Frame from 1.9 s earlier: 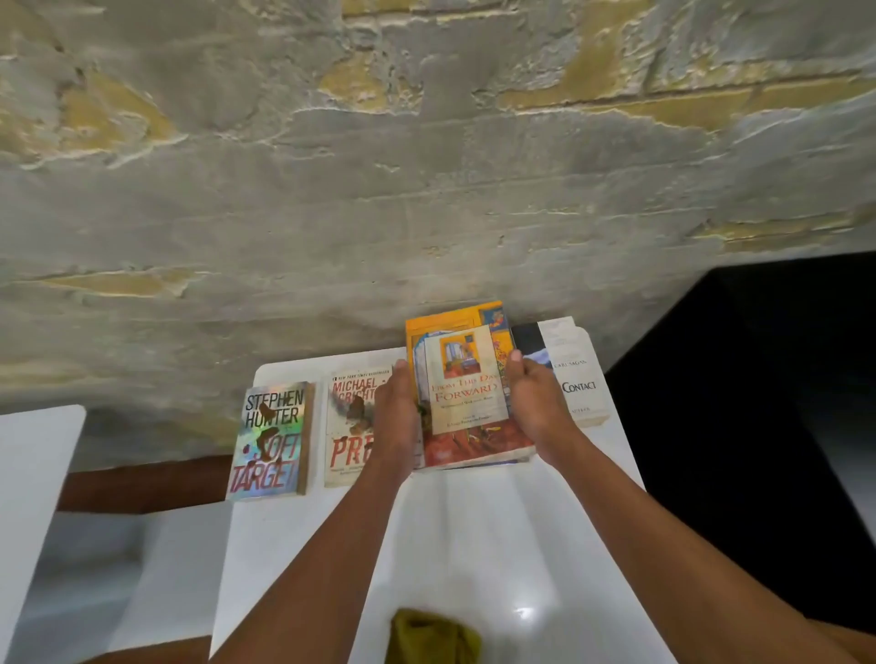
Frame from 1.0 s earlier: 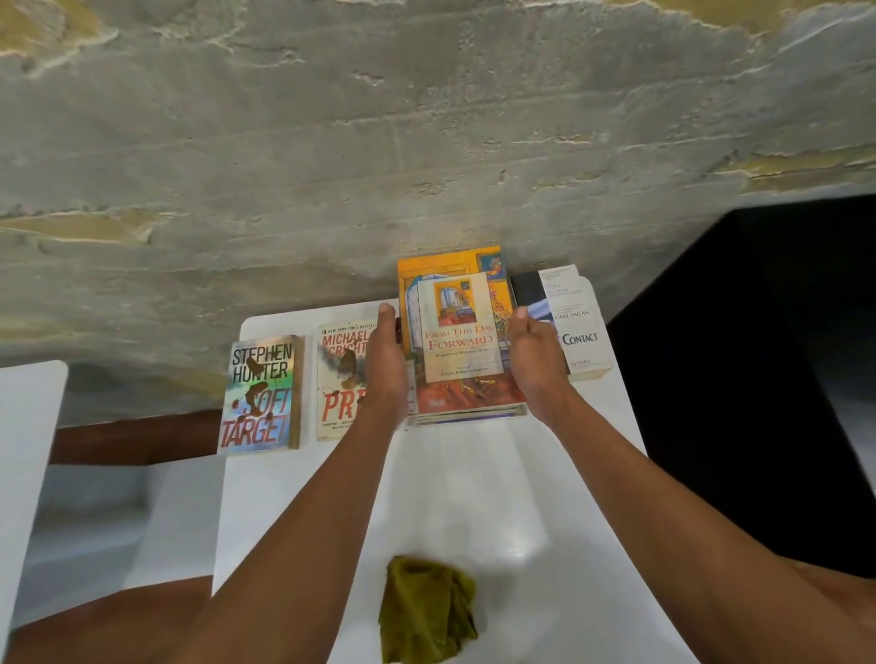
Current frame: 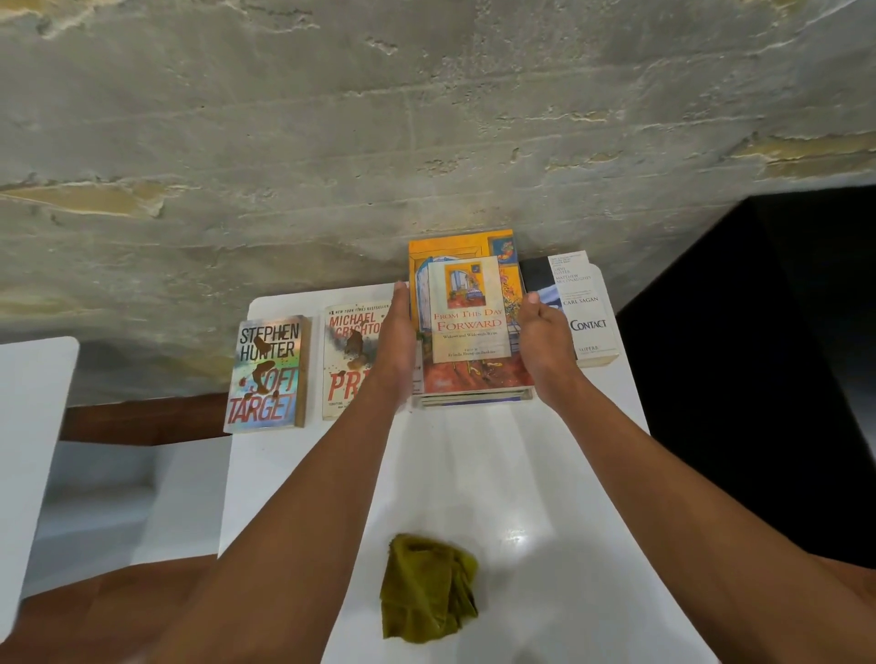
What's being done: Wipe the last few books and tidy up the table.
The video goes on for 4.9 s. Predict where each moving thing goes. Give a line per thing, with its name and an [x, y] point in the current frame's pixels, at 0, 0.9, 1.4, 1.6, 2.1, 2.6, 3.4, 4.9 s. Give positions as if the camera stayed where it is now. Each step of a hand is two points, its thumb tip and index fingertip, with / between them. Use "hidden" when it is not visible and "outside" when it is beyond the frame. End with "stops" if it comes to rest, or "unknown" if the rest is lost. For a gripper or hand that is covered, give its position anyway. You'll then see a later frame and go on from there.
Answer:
olive green cloth: [428, 587] [382, 641] outside outside outside outside outside [202, 395]
left hand: [402, 282]/[447, 293] [208, 602]/[236, 586] outside outside outside outside [21, 606]/[10, 589] [239, 413]/[247, 418]
right hand: [536, 292]/[509, 315] [402, 577]/[427, 529] outside outside outside outside outside [256, 405]/[275, 393]

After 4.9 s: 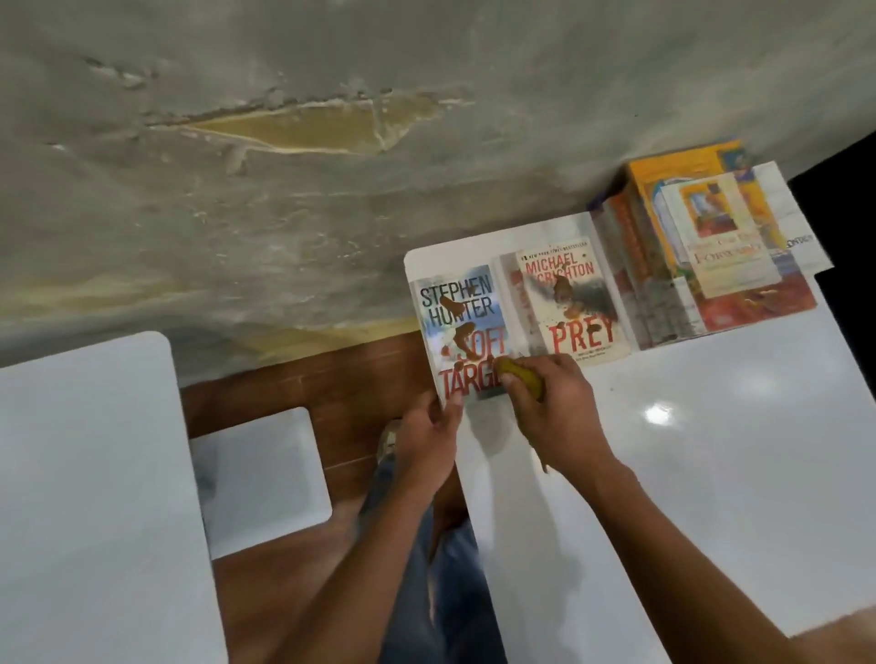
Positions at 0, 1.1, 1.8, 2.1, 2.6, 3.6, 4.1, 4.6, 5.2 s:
olive green cloth: [521, 378] [487, 385] [479, 371] [470, 381] [472, 378] [476, 368] [481, 368] [483, 365] [483, 342]
right hand: [503, 379]/[508, 362] [476, 394]/[480, 369] [466, 369]/[475, 359] [460, 378]/[468, 368] [465, 373]/[473, 367] [457, 364]/[472, 351] [462, 366]/[476, 356] [464, 364]/[475, 352] [462, 346]/[473, 336]

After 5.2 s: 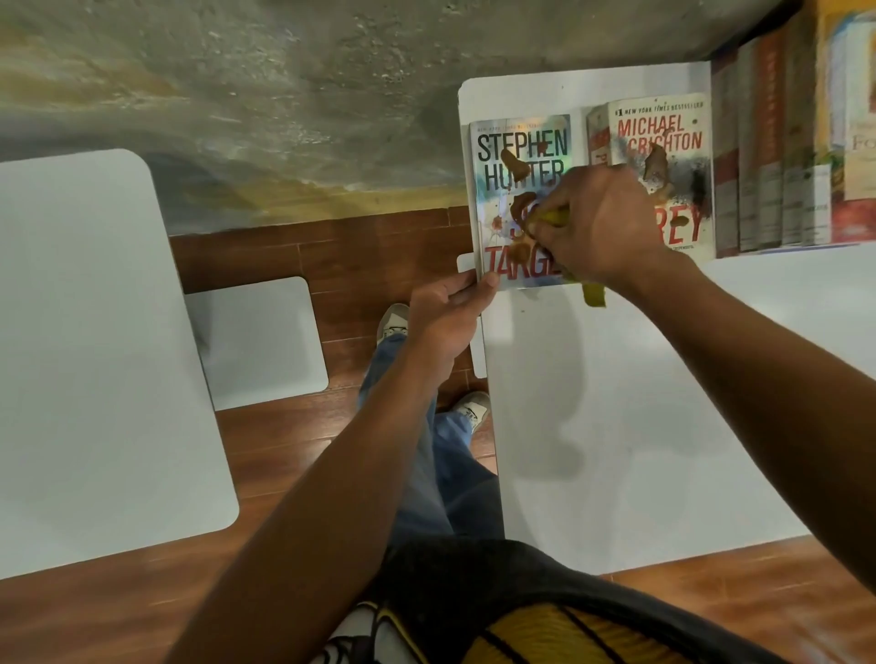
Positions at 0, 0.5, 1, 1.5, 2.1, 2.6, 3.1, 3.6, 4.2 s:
olive green cloth: [549, 218] [542, 218] [543, 212] [544, 217] [541, 212] [534, 203] [531, 200] [520, 192] [516, 259]
left hand: [495, 284]/[488, 276] [494, 282]/[487, 276] [495, 285]/[488, 276] [496, 282]/[489, 276] [497, 281]/[490, 274] [496, 279]/[488, 272] [494, 279]/[488, 271] [496, 280]/[489, 273] [469, 248]/[485, 272]
right hand: [524, 218]/[536, 209] [518, 218]/[530, 210] [517, 211]/[529, 200] [517, 218]/[526, 207] [516, 205]/[529, 192] [511, 200]/[517, 184] [507, 208]/[514, 191] [492, 203]/[495, 185] [499, 267]/[498, 252]

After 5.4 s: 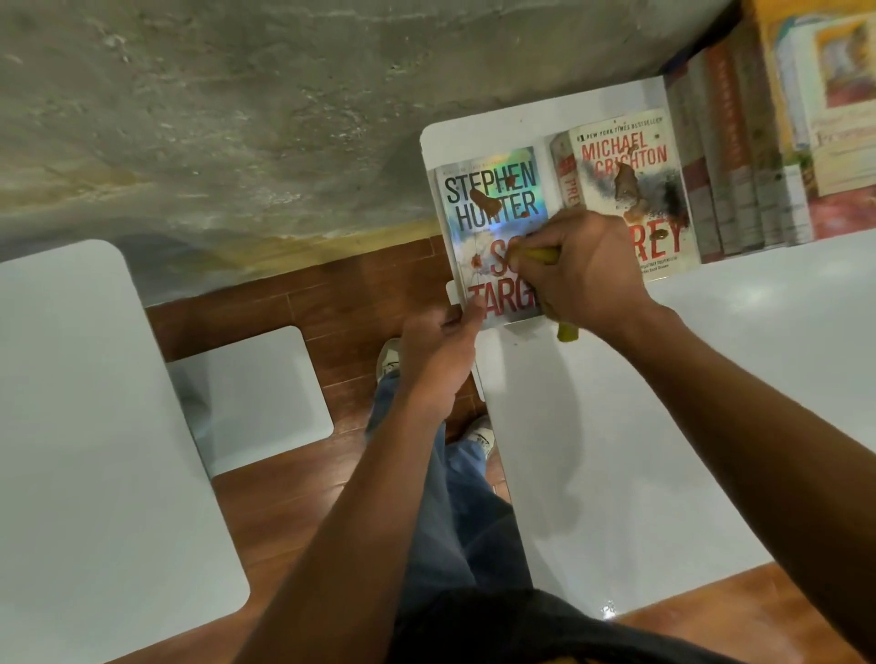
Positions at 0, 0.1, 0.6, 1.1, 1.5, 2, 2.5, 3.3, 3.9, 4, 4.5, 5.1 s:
olive green cloth: [541, 255] [542, 218] [533, 168] [527, 163] [526, 169] [524, 181] [509, 197] [520, 198] [496, 193] [508, 193] [500, 182] [505, 189]
right hand: [507, 257]/[518, 240] [514, 218]/[528, 206] [509, 162]/[523, 154] [506, 171]/[515, 159] [500, 178]/[514, 167] [493, 180]/[504, 173] [486, 201]/[495, 185] [487, 193]/[496, 181] [471, 194]/[483, 179] [470, 190]/[483, 174] [468, 182]/[483, 163] [458, 156]/[461, 141]

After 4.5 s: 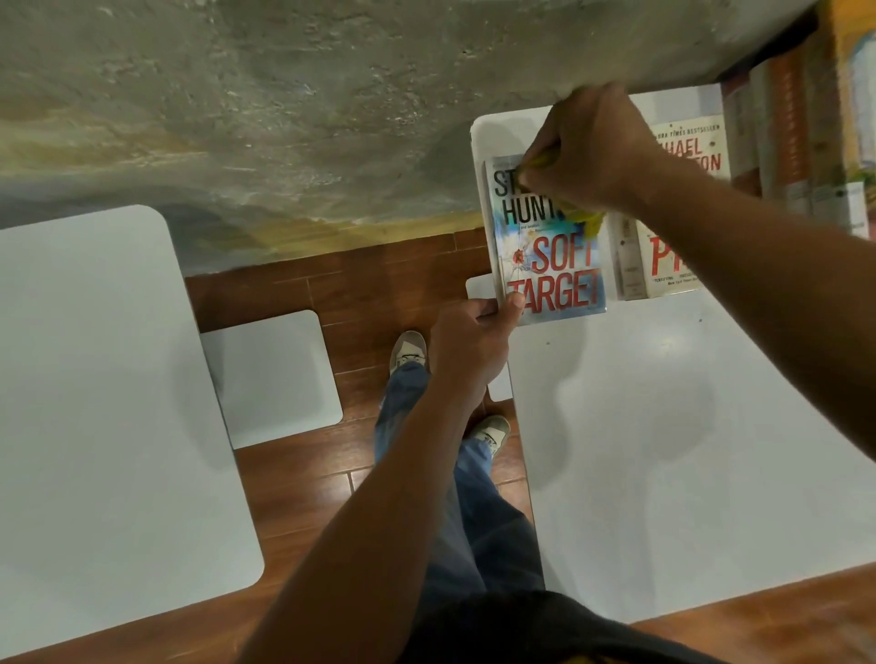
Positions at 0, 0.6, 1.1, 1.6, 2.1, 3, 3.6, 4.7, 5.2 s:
olive green cloth: [552, 178] [558, 185] [529, 158] [514, 188] [524, 275] [631, 236] [548, 159] [534, 301] [563, 295]
left hand: [520, 293]/[509, 302] [517, 291]/[510, 303] [520, 303]/[493, 281] [511, 304]/[500, 292] [462, 306]/[492, 294] [500, 273]/[495, 266] [510, 278]/[489, 256] [505, 282]/[489, 267] [514, 280]/[501, 266]
right hand: [520, 175]/[535, 159] [516, 148]/[517, 134] [530, 174]/[527, 143] [514, 215]/[503, 196] [524, 306]/[516, 280] [631, 201]/[624, 186] [554, 180]/[540, 164] [548, 326]/[536, 311] [573, 319]/[566, 302]

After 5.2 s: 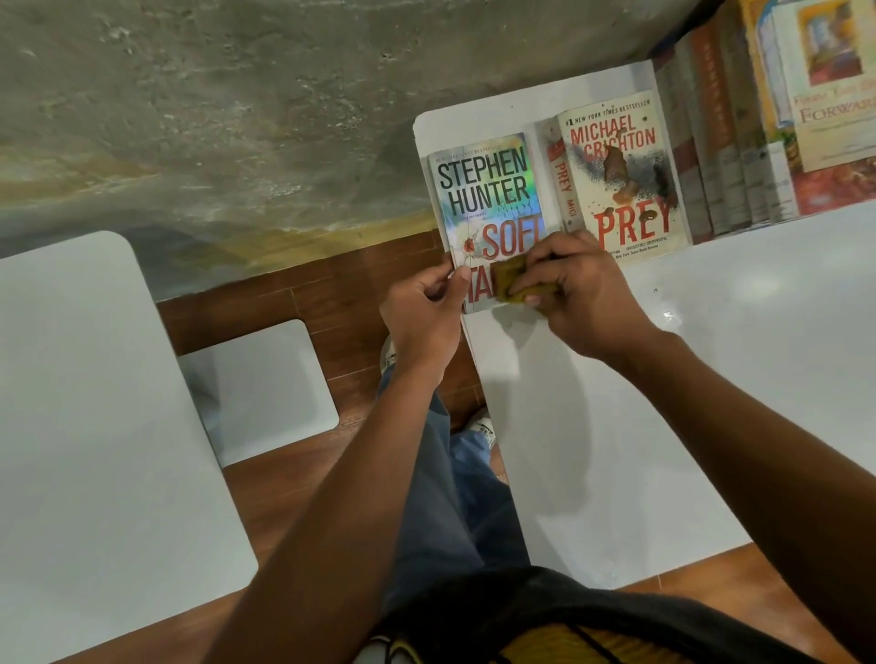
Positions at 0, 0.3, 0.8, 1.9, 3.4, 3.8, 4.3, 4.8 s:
olive green cloth: [515, 279] [506, 287] [488, 194] [501, 144] [463, 288] [490, 370] [551, 395] [570, 375]
left hand: [465, 269]/[454, 257] [463, 269]/[453, 259] [466, 272]/[459, 264] [465, 270]/[455, 261] [390, 273]/[444, 278] [444, 266]/[464, 285] [468, 236]/[480, 270] [492, 216]/[484, 243]
right hand: [527, 301]/[517, 285] [518, 309]/[508, 293] [496, 210]/[487, 200] [506, 155]/[499, 148] [466, 310]/[459, 295] [490, 384]/[486, 367] [546, 379]/[544, 366] [604, 328]/[580, 312]

